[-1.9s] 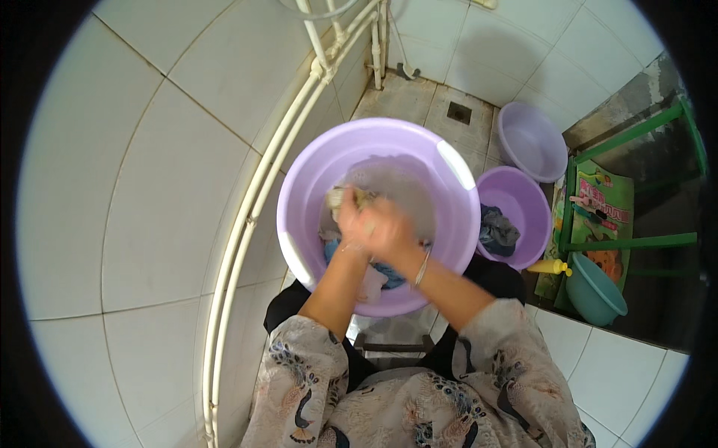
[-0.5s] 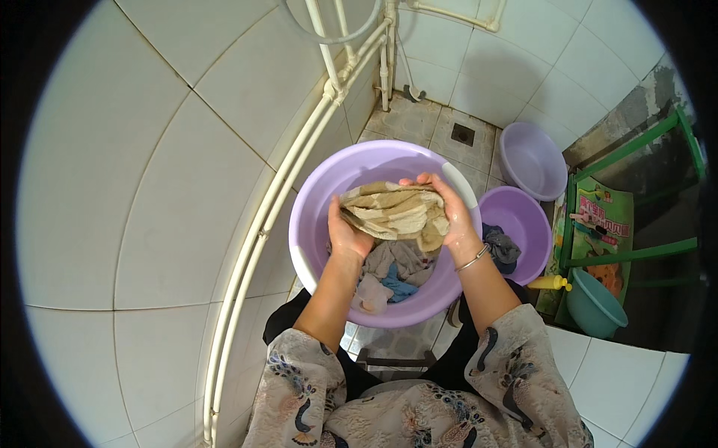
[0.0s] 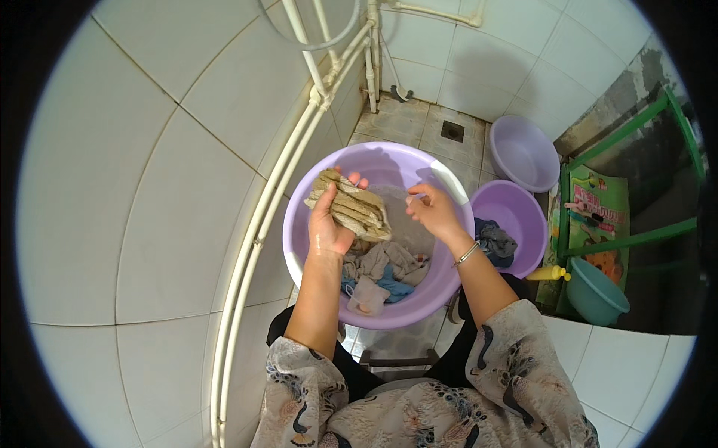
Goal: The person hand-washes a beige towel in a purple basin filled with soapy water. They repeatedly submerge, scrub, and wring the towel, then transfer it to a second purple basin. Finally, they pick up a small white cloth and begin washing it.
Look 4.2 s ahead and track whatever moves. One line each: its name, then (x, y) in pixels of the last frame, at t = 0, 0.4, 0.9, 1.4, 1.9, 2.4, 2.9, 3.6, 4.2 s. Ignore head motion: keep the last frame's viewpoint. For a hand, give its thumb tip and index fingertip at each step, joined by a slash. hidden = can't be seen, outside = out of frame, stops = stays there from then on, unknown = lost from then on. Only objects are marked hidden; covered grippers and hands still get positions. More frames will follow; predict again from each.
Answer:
beige checkered towel: (352, 208) (373, 220) (362, 206) (342, 225) (376, 225) (348, 224) (392, 224) (395, 211) (366, 224)
left hand: (332, 184)/(343, 170) (329, 186)/(343, 175) (326, 193)/(353, 179) (344, 209)/(356, 208) (363, 204)/(376, 200) (374, 210)/(386, 211) (375, 203)/(391, 199) (342, 199)/(361, 194) (346, 207)/(365, 205)
right hand: (408, 204)/(408, 194) (401, 208)/(400, 199) (410, 197)/(390, 205) (343, 253)/(359, 242) (387, 203)/(393, 211) (371, 222)/(380, 227) (410, 180)/(414, 187) (415, 217)/(418, 193) (359, 234)/(366, 223)

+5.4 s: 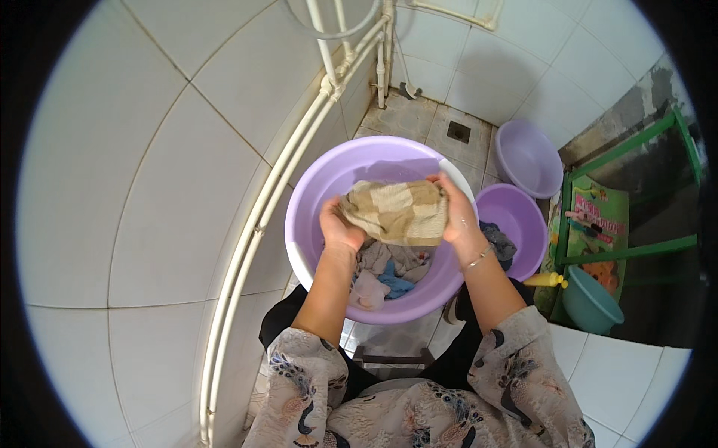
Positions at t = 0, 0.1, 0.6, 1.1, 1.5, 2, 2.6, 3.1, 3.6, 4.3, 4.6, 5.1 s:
beige checkered towel: (395, 212) (401, 202) (370, 205) (358, 228) (350, 227) (378, 213) (361, 212) (381, 200) (362, 209) (367, 210) (360, 218) (385, 213)
left hand: (336, 195)/(359, 187) (325, 197)/(359, 185) (291, 189)/(328, 168) (358, 197)/(369, 196) (347, 202)/(364, 199) (326, 192)/(342, 182) (301, 191)/(319, 171) (315, 189)/(341, 172) (312, 193)/(347, 174) (372, 207)/(377, 204) (365, 209)/(374, 208) (353, 192)/(366, 187)
right hand: (440, 174)/(427, 180) (460, 160)/(435, 166) (407, 212)/(402, 210) (361, 247)/(359, 230) (354, 236)/(359, 218) (428, 202)/(422, 190) (413, 247)/(413, 228) (444, 189)/(433, 177) (390, 226)/(374, 225) (391, 203)/(396, 197) (376, 204)/(383, 209) (416, 179)/(404, 186)

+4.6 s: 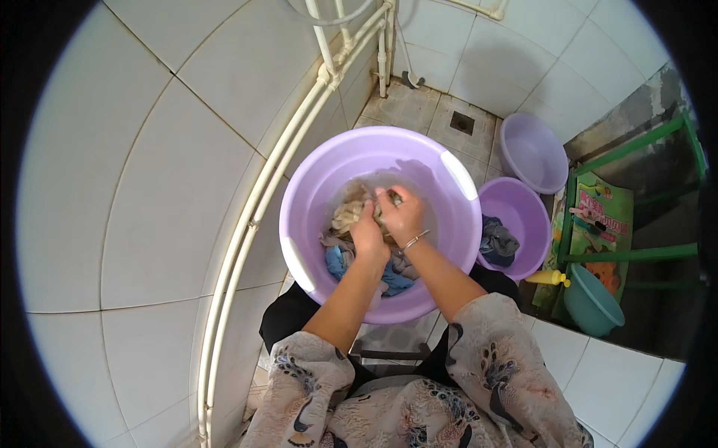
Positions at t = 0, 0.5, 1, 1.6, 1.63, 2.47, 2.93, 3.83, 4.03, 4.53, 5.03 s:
beige checkered towel: (353, 213) (379, 207) (373, 210) (358, 206) (361, 205) (378, 207) (364, 202) (340, 211) (376, 205) (381, 211) (386, 224)
left hand: (358, 202)/(368, 201) (345, 186)/(360, 180) (361, 190)/(372, 188) (346, 199)/(351, 199) (348, 197)/(354, 197) (361, 188)/(366, 190) (344, 194)/(350, 198) (348, 190)/(361, 186) (366, 187)/(384, 188) (352, 186)/(374, 182) (410, 266)/(416, 247)
right hand: (369, 198)/(377, 203) (411, 172)/(399, 178) (384, 184)/(385, 190) (387, 196)/(383, 185) (383, 197)/(379, 187) (398, 183)/(403, 185) (391, 200)/(391, 191) (361, 238)/(363, 233) (390, 194)/(392, 200) (397, 180)/(400, 200) (404, 224)/(395, 225)

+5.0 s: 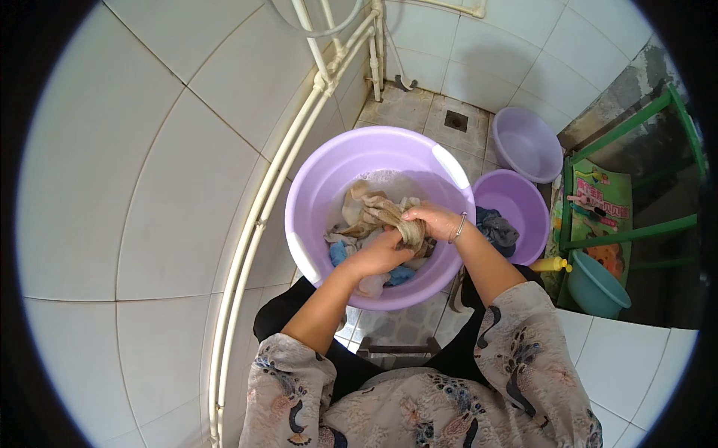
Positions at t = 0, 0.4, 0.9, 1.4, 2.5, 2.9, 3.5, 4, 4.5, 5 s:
beige checkered towel: (387, 215) (393, 222) (372, 219) (362, 219) (388, 219) (381, 222) (405, 230) (410, 225) (391, 197) (405, 217)
small white mesh soap pouch: (371, 281) (371, 281) (371, 281) (371, 281) (340, 199) (386, 210) (398, 223) (441, 220) (436, 199) (423, 242)
left hand: (411, 253)/(416, 236) (361, 246)/(361, 243) (359, 196)/(370, 190) (343, 238)/(346, 216) (347, 209)/(336, 190) (369, 207)/(381, 199) (382, 220)/(387, 213) (383, 212)/(384, 226) (358, 194)/(360, 198) (386, 249)/(397, 230)
right hand: (404, 214)/(396, 217) (400, 234)/(401, 229) (395, 244)/(386, 231) (403, 235)/(402, 223) (393, 226)/(388, 208) (395, 207)/(404, 194) (395, 229)/(403, 197) (448, 219)/(437, 180) (440, 195)/(440, 157) (432, 245)/(413, 200)

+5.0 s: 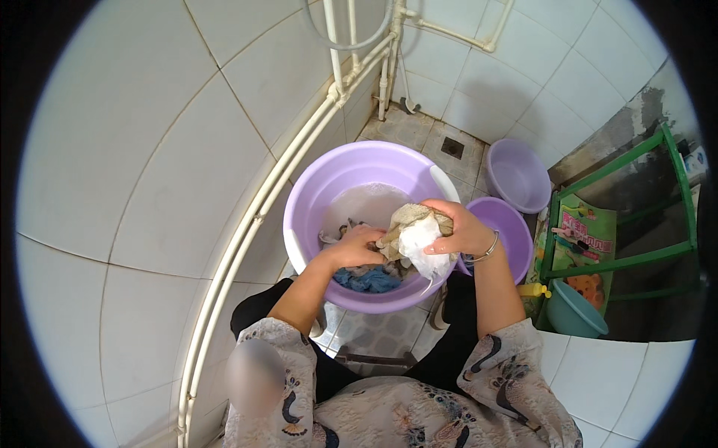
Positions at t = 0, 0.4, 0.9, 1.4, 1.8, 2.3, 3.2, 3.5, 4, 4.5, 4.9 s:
beige checkered towel: (402, 227) (378, 204) (371, 211) (379, 199) (390, 219) (364, 218) (408, 203) (382, 194) (378, 226) (369, 230) (364, 219)
small white mesh soap pouch: (423, 243) (421, 202) (363, 204) (374, 200) (385, 204) (400, 204) (453, 184) (446, 182) (398, 193) (375, 229) (363, 230)
left hand: (379, 257)/(391, 241) (356, 204)/(364, 199) (357, 198)/(366, 198) (363, 198)/(378, 200) (369, 205)/(380, 206) (352, 201)/(368, 202) (372, 234)/(374, 219) (344, 192)/(356, 194) (358, 198)/(376, 204) (368, 202)/(376, 207) (378, 213)/(363, 202)
right hand: (427, 251)/(413, 211) (422, 201)/(426, 175) (372, 216)/(386, 192) (379, 206)/(386, 193) (380, 202)/(387, 191) (414, 184)/(401, 182) (458, 194)/(438, 169) (446, 183)/(439, 172) (395, 193)/(399, 182) (375, 220)/(376, 202) (380, 219)/(373, 207)

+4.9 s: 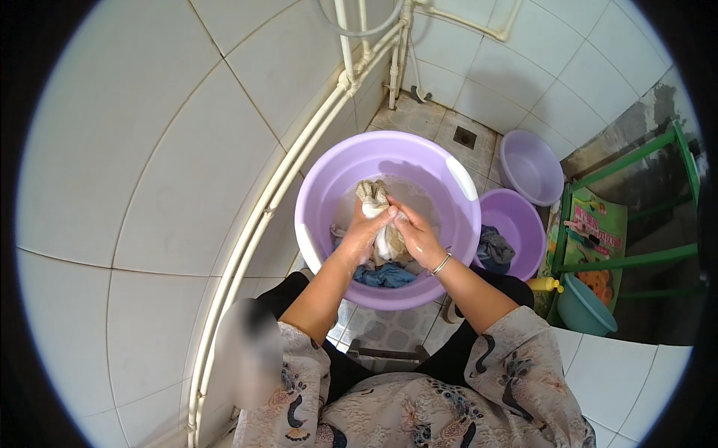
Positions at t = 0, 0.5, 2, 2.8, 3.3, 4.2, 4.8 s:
beige checkered towel: (379, 213) (395, 216) (399, 240) (404, 229) (388, 215) (398, 206) (394, 198)
small white mesh soap pouch: (379, 224) (368, 242) (363, 259) (358, 269) stops
left hand: (394, 207)/(378, 194) (383, 235)/(389, 207) (381, 256)/(374, 231) (370, 257)/(367, 243) (357, 189)/(368, 188) (384, 188)/(384, 183) (369, 171)/(391, 178)
right hand: (396, 213)/(389, 200) (404, 236)/(403, 193) (418, 252)/(407, 229) (423, 202)/(420, 193) (416, 204)/(419, 192) (414, 176)/(412, 164) (383, 209)/(406, 177)

